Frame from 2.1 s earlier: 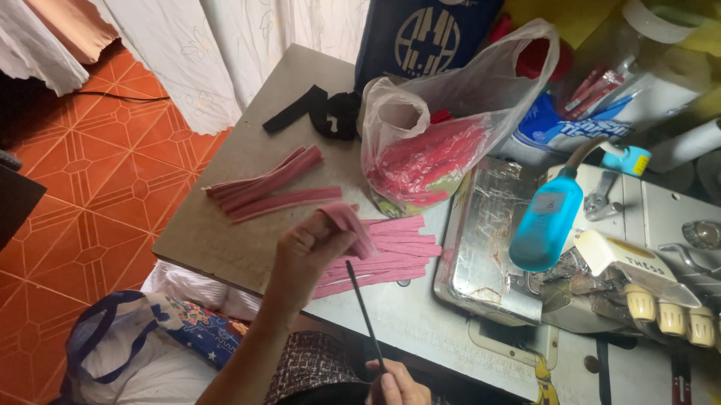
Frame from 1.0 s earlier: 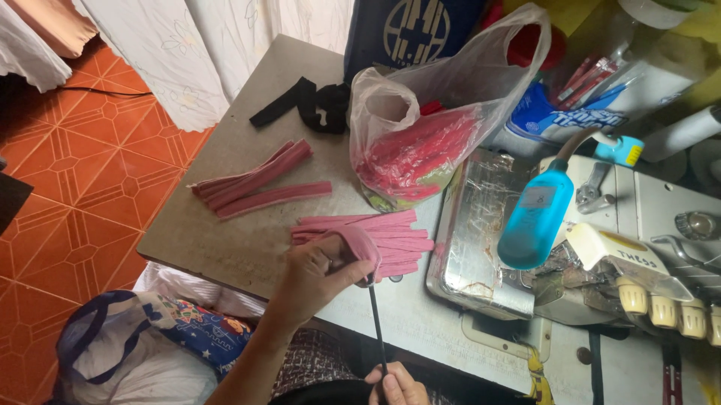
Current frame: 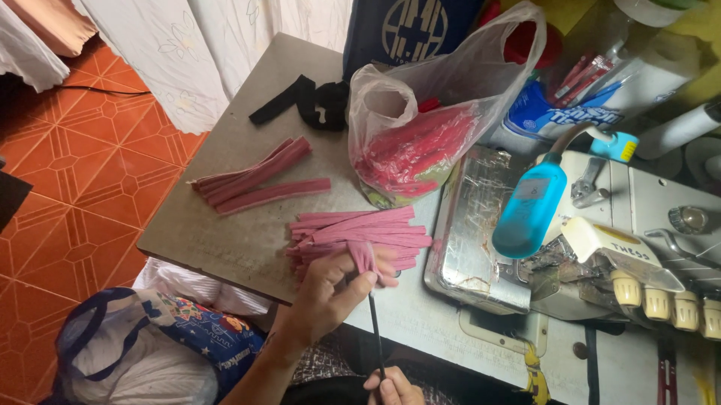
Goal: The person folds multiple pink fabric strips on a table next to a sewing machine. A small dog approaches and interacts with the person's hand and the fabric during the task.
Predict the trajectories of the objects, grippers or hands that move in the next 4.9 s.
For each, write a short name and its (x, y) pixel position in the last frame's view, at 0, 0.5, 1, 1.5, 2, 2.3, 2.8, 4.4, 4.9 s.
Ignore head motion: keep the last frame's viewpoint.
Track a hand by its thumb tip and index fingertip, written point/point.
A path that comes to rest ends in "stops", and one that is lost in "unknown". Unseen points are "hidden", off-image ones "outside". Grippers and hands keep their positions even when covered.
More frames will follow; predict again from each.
thin black rod: (375, 326) (381, 332) (391, 329) (392, 327) (394, 325) (394, 336) (394, 354) (385, 354) (407, 312)
pink fabric strip: (363, 258) (376, 270) (397, 273) (394, 280) (394, 266) (417, 292) (394, 303) (379, 295) (380, 367)
left hand: (374, 275)/(373, 287) (374, 266)/(407, 307) (384, 292)/(425, 291) (390, 279)/(412, 312) (387, 270)/(433, 266) (412, 308)/(427, 336) (388, 270)/(418, 261) (355, 256)/(379, 274) (368, 356)/(383, 307)
right hand: (382, 375)/(365, 389) (386, 381)/(368, 397) (392, 382)/(373, 397) (396, 388)/(376, 404) (396, 380)/(379, 397) (403, 378)/(383, 378) (397, 377)/(381, 399) (387, 373)/(378, 392) (371, 387)/(376, 372)

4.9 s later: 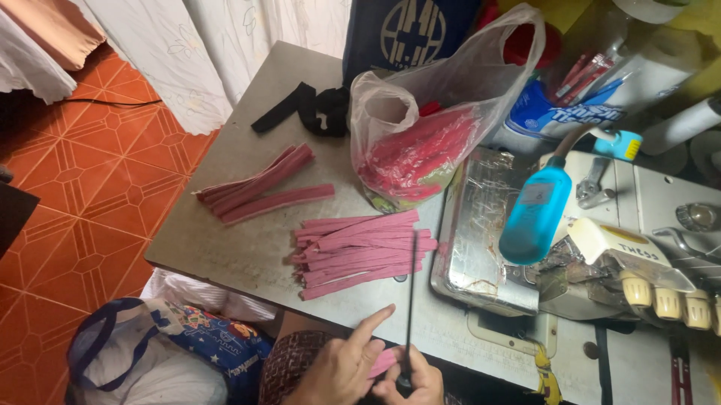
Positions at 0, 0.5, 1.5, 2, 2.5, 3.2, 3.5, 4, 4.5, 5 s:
thin black rod: (410, 306) (509, 313) (587, 328) (582, 279) (548, 266) (448, 309) (439, 313) stops
pink fabric strip: (384, 361) (418, 370) (407, 334) (387, 299) (379, 250) hidden hidden hidden hidden hidden
left hand: (371, 350)/(385, 301) (403, 390)/(415, 381) (323, 326)/(325, 313) (292, 289)/(290, 281) (330, 254)/(321, 251) (331, 253)/(308, 253) (363, 256)/(362, 251) (372, 231)/(371, 237) (328, 258)/(325, 225) (325, 253)/(324, 252)
right hand: (376, 381)/(380, 366) (449, 349)/(430, 369) (502, 340)/(474, 367) (485, 308)/(463, 335) (464, 298)/(477, 267) (422, 348)/(410, 343) (418, 349)/(407, 345) stops

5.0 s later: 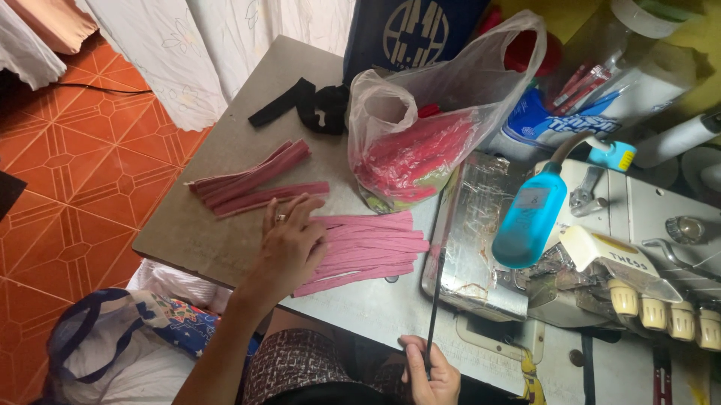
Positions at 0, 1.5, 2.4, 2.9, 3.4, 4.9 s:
thin black rod: (435, 304) (426, 309) (428, 310) (415, 307) (365, 316) (358, 318)
pink fabric strip: (270, 197) (270, 197) (274, 204) (267, 233) (320, 252) (332, 256)
left hand: (323, 243)/(323, 241) (391, 275)/(395, 228) (242, 230)/(226, 218) (257, 271)/(256, 254) (328, 259)/(335, 263) (342, 267)/(344, 267)
right hand: (411, 346)/(400, 341) (409, 350)/(399, 344) (412, 351)/(400, 346) (402, 359)/(389, 354) (385, 368)/(365, 361) (377, 371)/(364, 382)

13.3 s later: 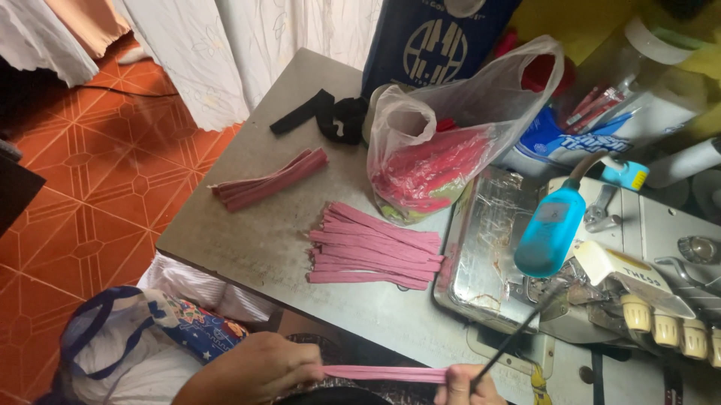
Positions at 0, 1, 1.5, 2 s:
thin black rod: (516, 334) (490, 318) (449, 314) (417, 311)
left hand: (319, 371)/(300, 379) (316, 184)/(292, 205) (285, 202)/(248, 164) (270, 189)/(270, 199)
right hand: (457, 362)/(447, 376) (464, 353)/(445, 329) unknown

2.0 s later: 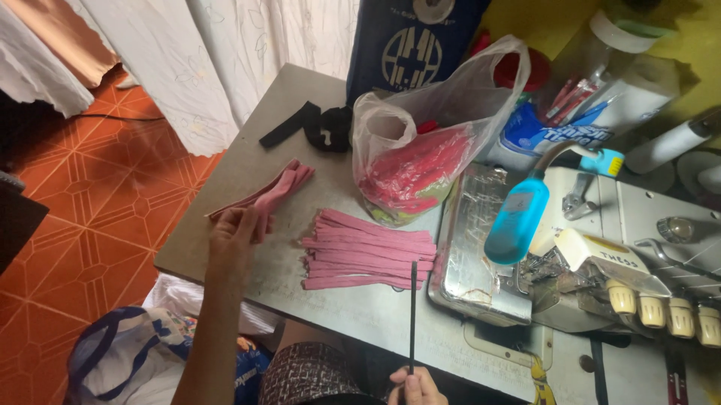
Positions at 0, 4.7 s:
thin black rod: (412, 318) (392, 347)
pink fabric strip: (272, 198) (394, 277)
left hand: (254, 207)/(256, 217) (391, 293)/(417, 325)
right hand: (408, 374)/(392, 382) (394, 386)/(376, 393)

